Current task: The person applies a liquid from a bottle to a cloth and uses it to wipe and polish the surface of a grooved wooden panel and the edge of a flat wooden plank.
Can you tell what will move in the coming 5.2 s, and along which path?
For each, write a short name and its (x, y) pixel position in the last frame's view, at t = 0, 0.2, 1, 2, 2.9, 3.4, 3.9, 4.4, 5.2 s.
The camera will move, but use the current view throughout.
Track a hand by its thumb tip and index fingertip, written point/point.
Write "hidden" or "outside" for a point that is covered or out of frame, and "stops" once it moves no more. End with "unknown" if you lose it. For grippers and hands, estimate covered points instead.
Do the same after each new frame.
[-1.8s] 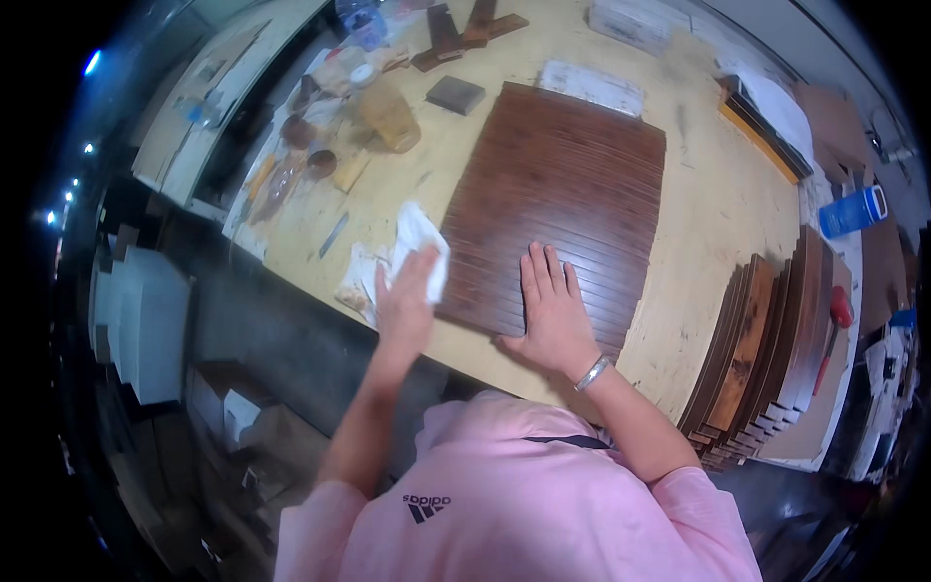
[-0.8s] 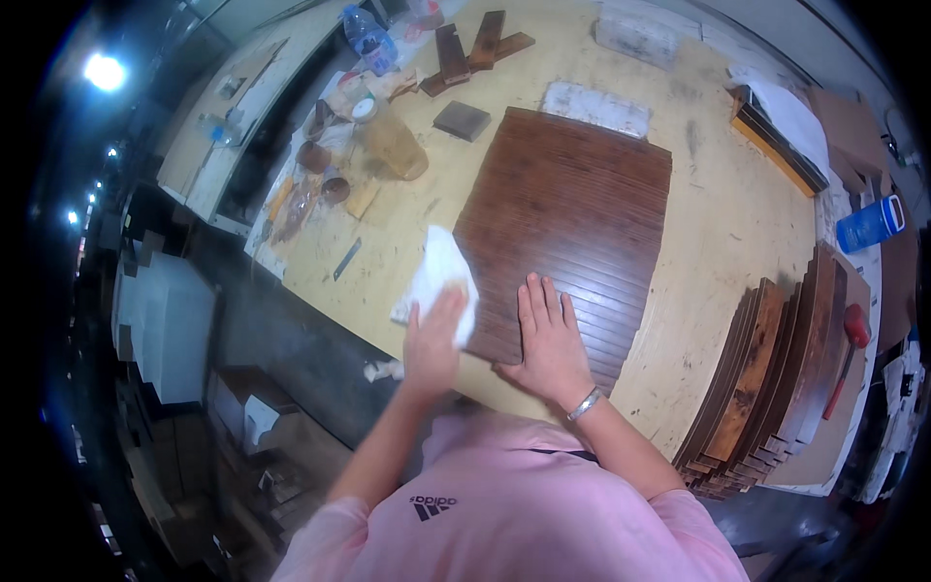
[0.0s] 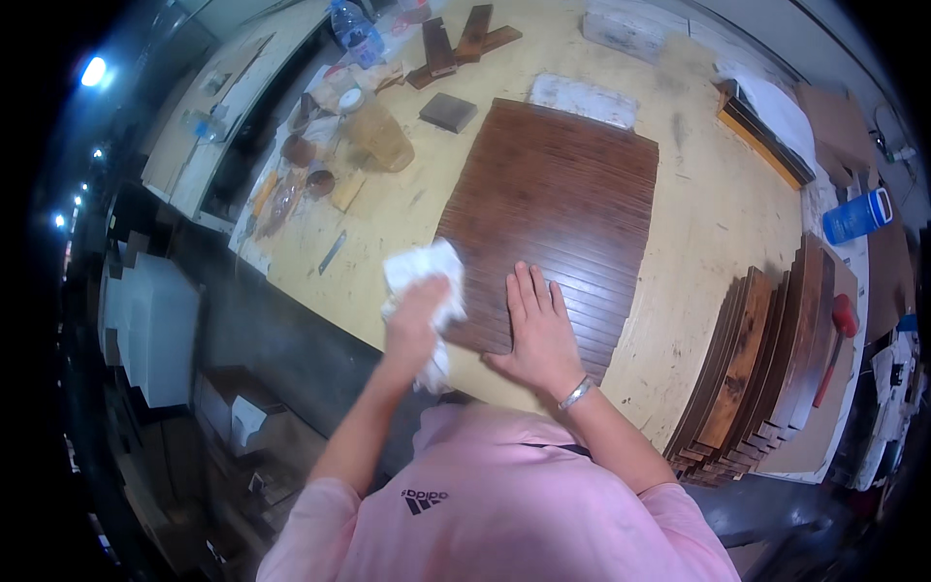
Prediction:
stained white cloth: (426, 288) (395, 284) (404, 287) (419, 266) (414, 271) (384, 304) (376, 261) (348, 278) (350, 278)
left hand: (424, 316)/(445, 286) (407, 305)/(412, 279) (400, 270)/(416, 269) (419, 292)/(443, 259) (409, 292)/(437, 281) (430, 249)/(449, 243) (365, 222)/(378, 210) (337, 258)/(352, 242) (337, 249)/(345, 235)
right hand: (492, 353)/(516, 277) (496, 353)/(520, 276) (572, 326)/(628, 275) (500, 363)/(528, 286) (489, 352)/(526, 281) (492, 352)/(526, 282) (497, 344)/(527, 278) (374, 255)/(375, 245) (383, 158)/(406, 118)

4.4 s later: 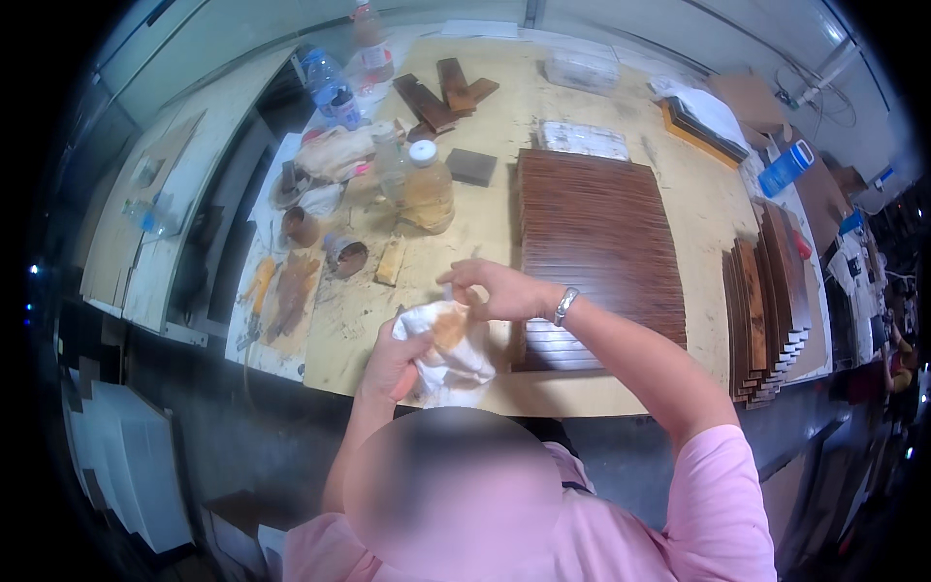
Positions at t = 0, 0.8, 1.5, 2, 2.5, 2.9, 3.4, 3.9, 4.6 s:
stained white cloth: (447, 349) (430, 352) (427, 327) (421, 321) (440, 332) (511, 309) (530, 275) (492, 231) (493, 273)
white-capped bottle of amber liquid: (426, 191) (414, 188) (476, 226) (455, 221) (455, 181) (463, 191) stops
left hand: (430, 331)/(436, 310) (405, 325)/(404, 309) (401, 294)/(404, 282) (393, 296)/(398, 282) (439, 309)/(442, 296) (522, 339)/(549, 312) (515, 314)/(526, 297) (487, 273)/(496, 255) (487, 313)/(494, 279)
right hand: (471, 317)/(465, 307) (422, 219)/(435, 175) (483, 244)/(458, 230) (475, 237)/(455, 204) (463, 230)/(487, 167) (583, 384)/(594, 304) (583, 378)/(589, 310) (549, 374)/(557, 304) (545, 372)/(549, 305)

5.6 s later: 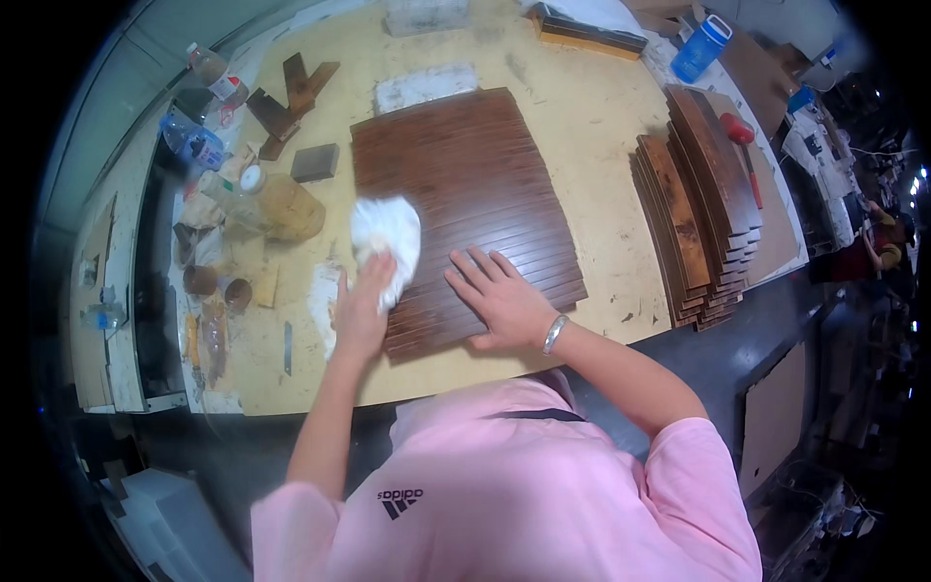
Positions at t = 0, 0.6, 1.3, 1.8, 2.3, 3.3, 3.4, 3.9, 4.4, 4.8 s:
stained white cloth: (378, 250) (388, 279) (379, 255) (411, 290) (395, 316) (378, 370) (381, 348) (380, 346) (384, 325) (388, 342)
left hand: (378, 304)/(392, 265) (395, 336)/(412, 295) (388, 315)/(402, 273) (420, 350)/(440, 306) (399, 365)/(415, 329) (417, 372)/(405, 347) (426, 369)/(419, 343) (413, 366)/(396, 339) (420, 356)/(412, 337) (426, 359)/(414, 326)
right hand: (472, 339)/(452, 272) (476, 335)/(449, 270) (476, 337)/(452, 275) (478, 335)/(468, 281) (477, 335)/(460, 264) stops

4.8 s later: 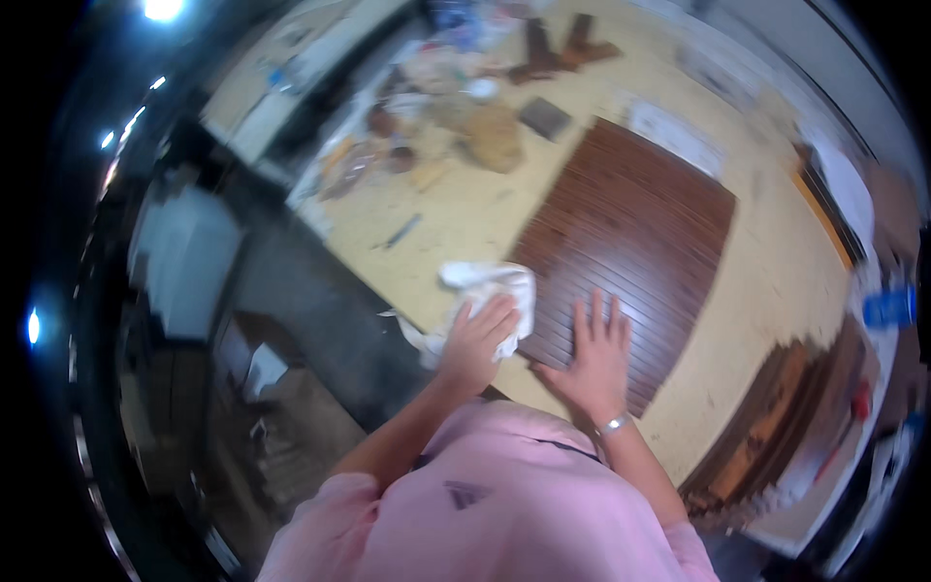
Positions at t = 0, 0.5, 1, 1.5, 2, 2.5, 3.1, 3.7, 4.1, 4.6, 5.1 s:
stained white cloth: (480, 301) (500, 288) (501, 286) (461, 264) (568, 186) (615, 174) (613, 153) (538, 224) (551, 305) (547, 297) (510, 302)
left hand: (493, 340)/(510, 310) (510, 329)/(527, 295) (492, 305)/(501, 288) (464, 250)/(461, 238) (559, 221)/(590, 201) (604, 203)/(633, 188) (610, 202)/(641, 178) (537, 271)/(550, 244) (536, 299)/(542, 268) (491, 296)/(499, 290) (479, 259)/(491, 239)
right hand: (543, 367)/(583, 299) (554, 366)/(590, 301) (546, 366)/(585, 300) (541, 365)/(580, 299) (678, 188)/(711, 176) (674, 188)/(706, 177) (674, 186)/(705, 176) (616, 205)/(584, 216) (589, 270)/(565, 254) (577, 299)/(585, 290) (530, 277)/(534, 263)

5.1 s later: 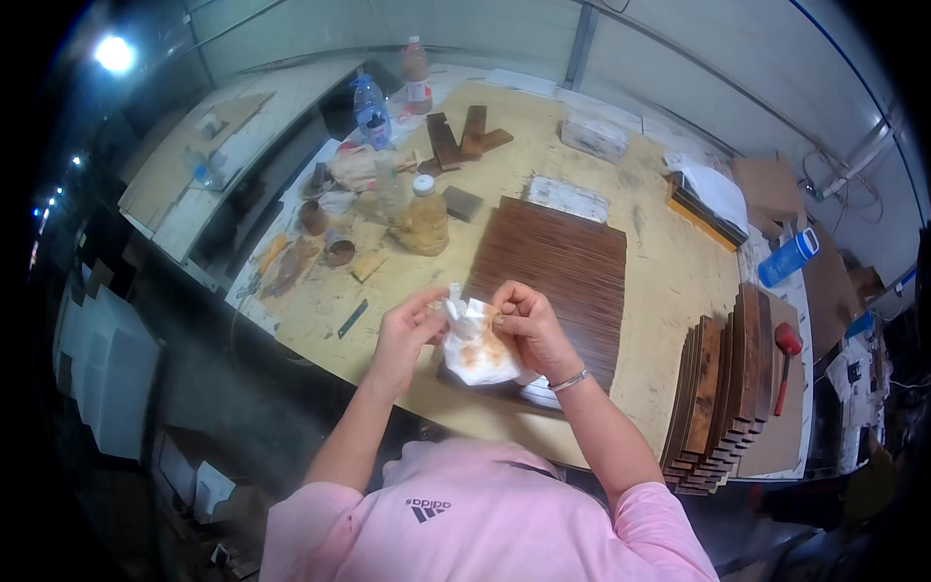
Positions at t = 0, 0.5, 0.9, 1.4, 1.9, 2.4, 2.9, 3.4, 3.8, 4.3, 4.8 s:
stained white cloth: (479, 346) (432, 298) (392, 258) (430, 218) (474, 326) (480, 324) (476, 324) (460, 324) (443, 319) (402, 293) (404, 293)
left hand: (444, 320)/(449, 303) (365, 267)/(370, 264) (329, 219)/(335, 218) (358, 164)/(362, 162) (413, 403)/(420, 399) (427, 365)/(432, 359) (433, 356)/(435, 350) (471, 361)/(483, 334) (426, 316)/(439, 306) (390, 288)/(397, 271) (385, 276)/(390, 253)
right hand: (492, 322)/(493, 310) (455, 263)/(459, 261) (463, 269)/(462, 242) (549, 198)/(552, 189) (581, 380)/(574, 376) (527, 380)/(530, 370) (524, 359)/(524, 359) (498, 332)/(499, 324) (494, 328)/(490, 317) (425, 241)/(443, 205) (434, 236)/(418, 213)

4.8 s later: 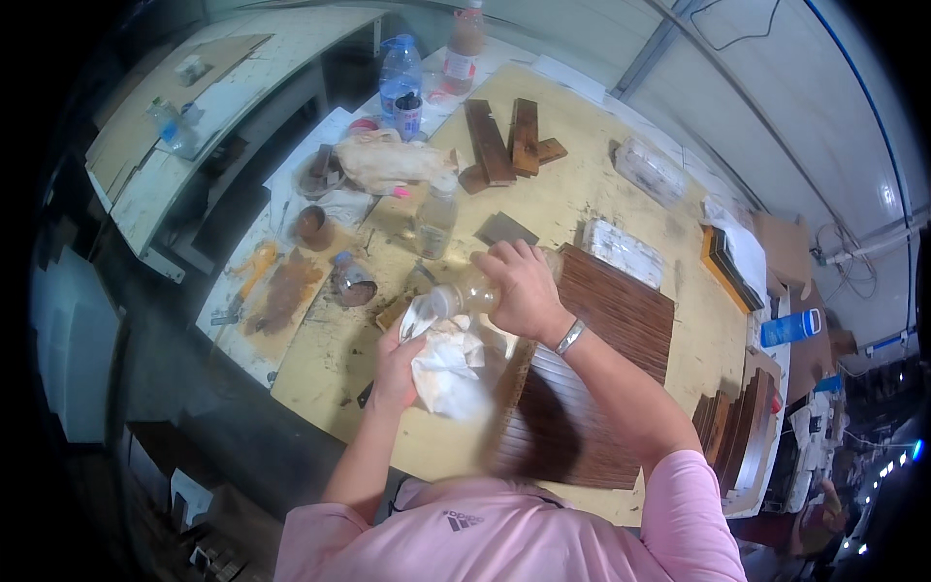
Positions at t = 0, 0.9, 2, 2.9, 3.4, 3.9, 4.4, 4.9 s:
stained white cloth: (451, 364) (447, 365) (533, 277) (560, 302) (586, 298) (616, 282) (626, 293) (611, 297)
white-capped bottle of amber liquid: (487, 291) (497, 254) (487, 270) stops
left hand: (427, 339)/(432, 304) (431, 359)/(439, 322) (549, 302)/(567, 281) (574, 340)/(594, 330) (597, 341)/(621, 329) (631, 326)/(652, 314) (640, 344)/(658, 329) (621, 345)/(643, 332)
right hand: (495, 296)/(480, 264) (486, 279)/(495, 235) (636, 302)/(650, 289) (643, 300)/(651, 292) (663, 303)/(650, 292) (649, 311)/(647, 295) stops

